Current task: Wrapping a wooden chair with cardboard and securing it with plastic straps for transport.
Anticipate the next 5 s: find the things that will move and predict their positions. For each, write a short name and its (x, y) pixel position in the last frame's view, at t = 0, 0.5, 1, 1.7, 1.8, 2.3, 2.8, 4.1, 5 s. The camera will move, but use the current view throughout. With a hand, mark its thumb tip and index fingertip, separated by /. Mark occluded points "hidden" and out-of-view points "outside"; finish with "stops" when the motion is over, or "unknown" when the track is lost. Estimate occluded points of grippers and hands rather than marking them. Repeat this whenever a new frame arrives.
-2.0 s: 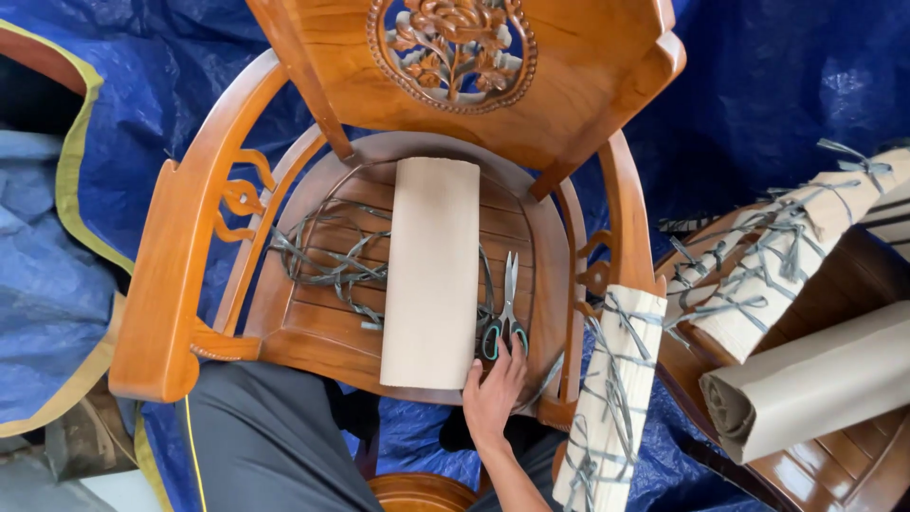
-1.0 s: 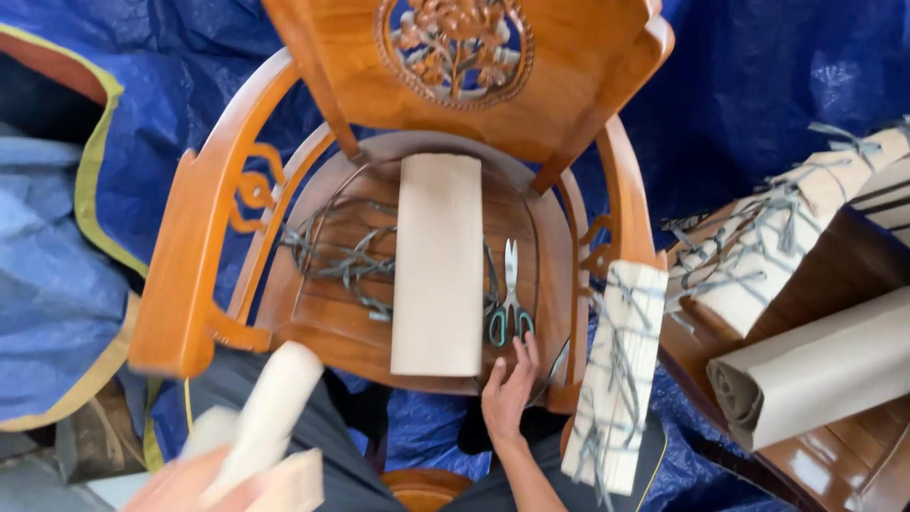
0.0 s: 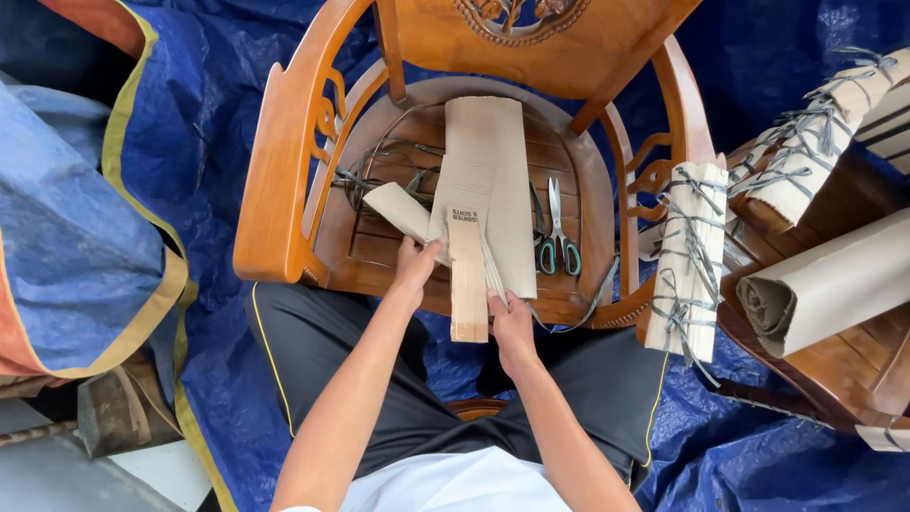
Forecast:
printed brown cardboard strip: (466, 273) (489, 252) (487, 249) (505, 239) (504, 238) (510, 227) stops
curled cream cardboard piece: (404, 215) (417, 231) (427, 241) (400, 235) (396, 230) (459, 252) (547, 224) (557, 268) (557, 268)
wide corrugated cardboard piece: (458, 199) (456, 219) (457, 218) (452, 222) (452, 222) (452, 222) (452, 222) (556, 186) (692, 94)
small corrugated cardboard piece: (492, 267) (527, 245) (523, 242) (526, 213) stops
left hand: (442, 239)/(435, 228) (440, 247)/(428, 240) (447, 256)/(435, 240) (402, 248)/(393, 233) (392, 244)/(391, 238) (447, 268)/(453, 274) (563, 257)/(564, 253) (595, 287)/(589, 238) (716, 157)/(688, 90)
right hand: (492, 290)/(484, 287) (532, 274)/(529, 263) (516, 276)/(531, 264) (520, 288)/(538, 273) (512, 288)/(532, 268) (496, 284)/(489, 282) (562, 278)/(590, 246) (613, 211)/(613, 208) (708, 109)/(723, 105)

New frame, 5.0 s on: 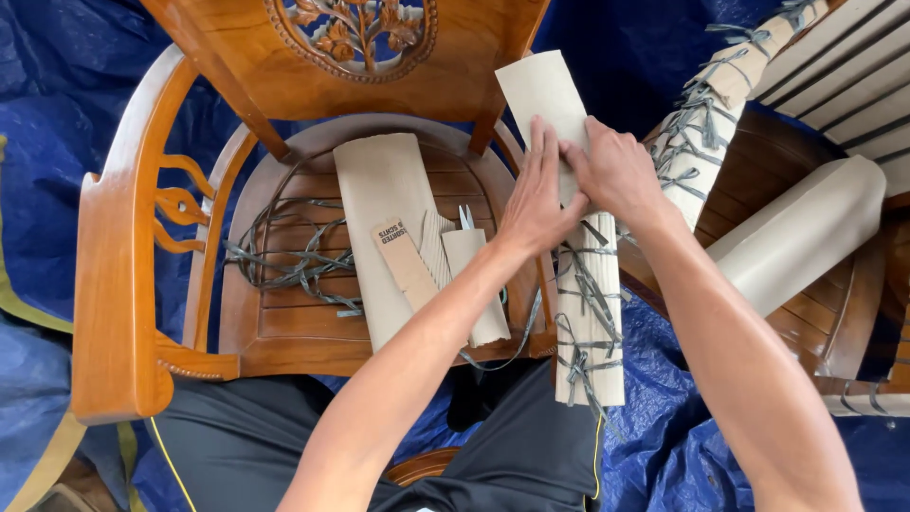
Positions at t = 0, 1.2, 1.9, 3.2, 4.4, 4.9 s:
carved wooden armchair: (370, 196) (370, 196) (370, 196) (363, 203) (443, 214) (416, 197)
wide corrugated cardboard piece: (552, 121) (553, 133) (574, 130) (553, 152) hidden (487, 356)
left hand: (586, 192)/(542, 123) (533, 154)/(512, 150) (430, 297)/(406, 249) (142, 314)/(87, 311) (276, 67)/(257, 27) (273, 47)/outside
right hand: (568, 139)/(588, 126) (541, 138)/(569, 137) (559, 133)/(594, 130) (525, 158)/(546, 149) unknown

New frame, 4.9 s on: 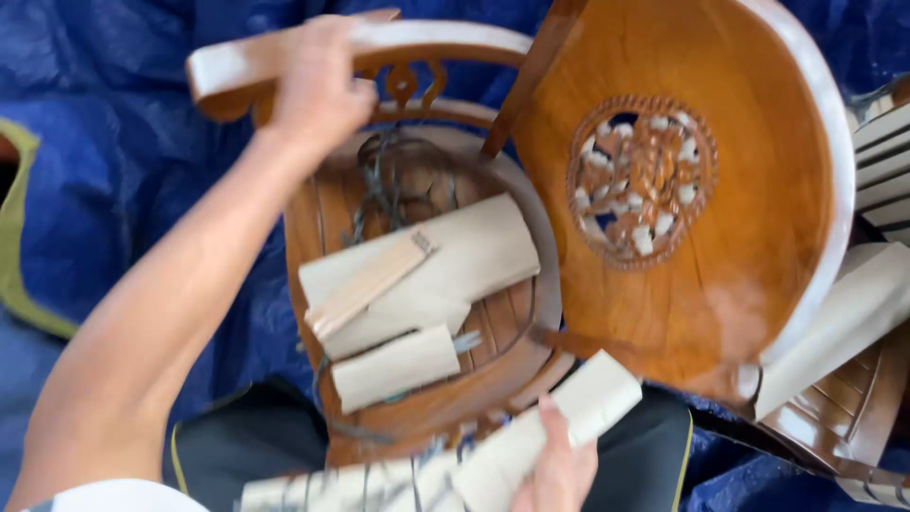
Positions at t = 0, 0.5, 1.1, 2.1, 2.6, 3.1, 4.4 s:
wide corrugated cardboard piece: (547, 434) (588, 409) (590, 403) (591, 401) (566, 417) (574, 425) (569, 436)
left hand: (371, 88)/(364, 32) (552, 480)/(551, 419) (580, 464)/(579, 398) (611, 444)/(604, 390) (593, 425)/(579, 408) (558, 438)/(561, 418) (556, 439)/(553, 426)
right hand: (544, 400)/(561, 386) (597, 389)/(579, 370) (611, 398)/(587, 365) (615, 398)/(593, 393) (614, 435)/(635, 425) (608, 426)/(608, 420) (508, 259)/(526, 219)

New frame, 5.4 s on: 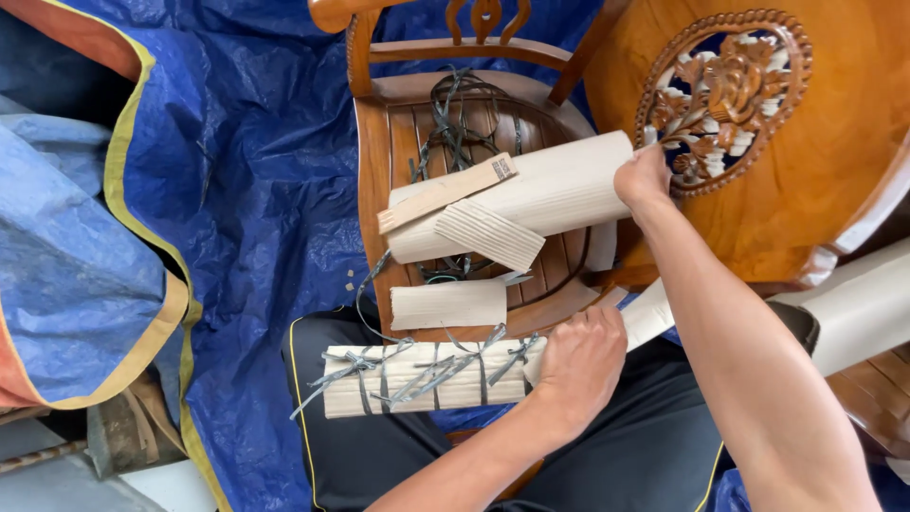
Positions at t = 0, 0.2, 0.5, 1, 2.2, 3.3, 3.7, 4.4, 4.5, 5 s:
large rolled cardboard sheet: (512, 196) (540, 172) (701, 105) outside (881, 350) stops
printed brown cardboard strip: (446, 193) (446, 193) (446, 193) (446, 193) (446, 193) (427, 188) (465, 293) (798, 410) (899, 446) outside
curled cream cardboard piece: (448, 304) (448, 304) (448, 304) (448, 304) (448, 304) (448, 304) (448, 304) outside outside (900, 390)
small corrugated cardboard piece: (489, 235) (489, 235) (489, 235) (489, 235) (527, 249) (494, 195) (516, 268) outside outside (879, 446)
left hand: (598, 347)/(598, 333) (601, 343)/(599, 331) (605, 344)/(601, 330) (607, 362)/(590, 335) (610, 352)/(608, 338) (616, 335)/(608, 334) (621, 344)/(613, 339) (608, 353)/(586, 319) (613, 359)/(592, 327) (604, 350)/(582, 326)
right hand: (633, 162)/(638, 157) (660, 129)/(669, 123) (877, 53)/(870, 78) outside (509, 238)/(545, 192) (458, 217)/(465, 185) (490, 306)/(482, 272) (789, 340)/(849, 329) outside (895, 398)/(901, 423)

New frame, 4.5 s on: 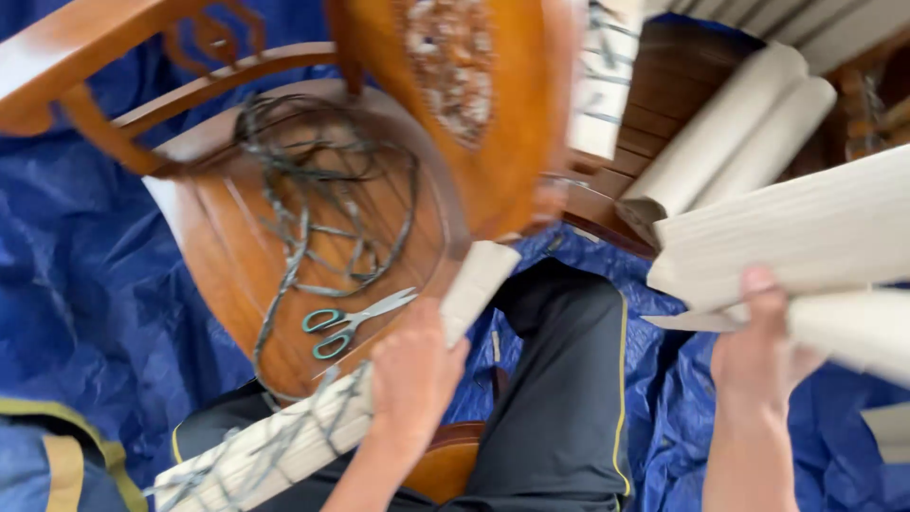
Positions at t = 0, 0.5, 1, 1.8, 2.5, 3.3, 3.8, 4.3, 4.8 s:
green-handled scissors: (355, 320) (355, 320) (355, 320) (355, 320) (355, 320) (320, 306) (604, 297) (580, 358) (565, 397)
printed brown cardboard strip: (697, 321) (786, 226) (770, 200) (740, 279) stops
curled cream cardboard piece: (789, 235) (743, 234) (733, 226) (727, 253) stops
wide corrugated cardboard piece: (455, 313) (448, 317) (443, 317) (451, 341) (463, 318) (471, 308) (430, 342) stops
small corrugated cardboard piece: (846, 330) (742, 287) (734, 251) hidden hidden hidden hidden hidden hidden
left hand: (466, 345)/(435, 325) (455, 341)/(426, 328) (450, 346)/(418, 323) (460, 373)/(430, 339) (446, 356)/(440, 346) (457, 346)/(447, 340) (410, 301)/(372, 287) (322, 275)/(325, 265) (321, 269)/(323, 268)
right hand: (759, 286)/(844, 261) (744, 243)/(760, 259) (764, 219)/(807, 211) (452, 310)/(462, 295) (358, 302)/(363, 294) (331, 308)/(328, 295) (641, 270)/(640, 306) unknown

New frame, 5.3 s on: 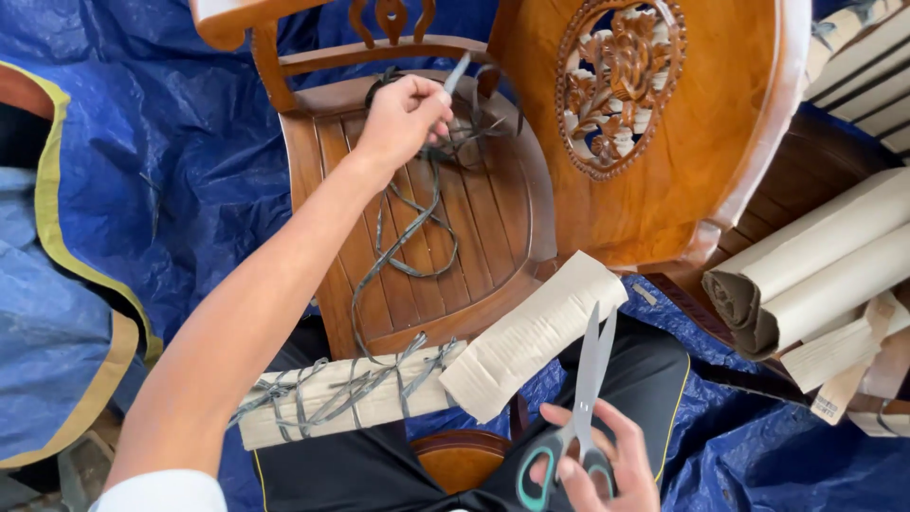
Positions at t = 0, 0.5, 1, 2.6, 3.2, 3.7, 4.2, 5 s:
green-handled scissors: (580, 420) (541, 403) (443, 464) (464, 438) (429, 422) (376, 390) (303, 224) (309, 255)
tangled gray plastic strap: (434, 164) (412, 186) (366, 260) hidden (361, 233) (348, 235) (321, 242) (331, 240)
left hand: (450, 115)/(453, 117) (394, 145)/(405, 151) (304, 329)/(319, 336) unknown
right hand: (569, 455)/(594, 398) (537, 464)/(530, 364) outside/(437, 404) (508, 503)/(455, 384) (425, 495)/(425, 366) (443, 434)/(374, 375) (355, 235)/(317, 212) (316, 286)/(322, 234)

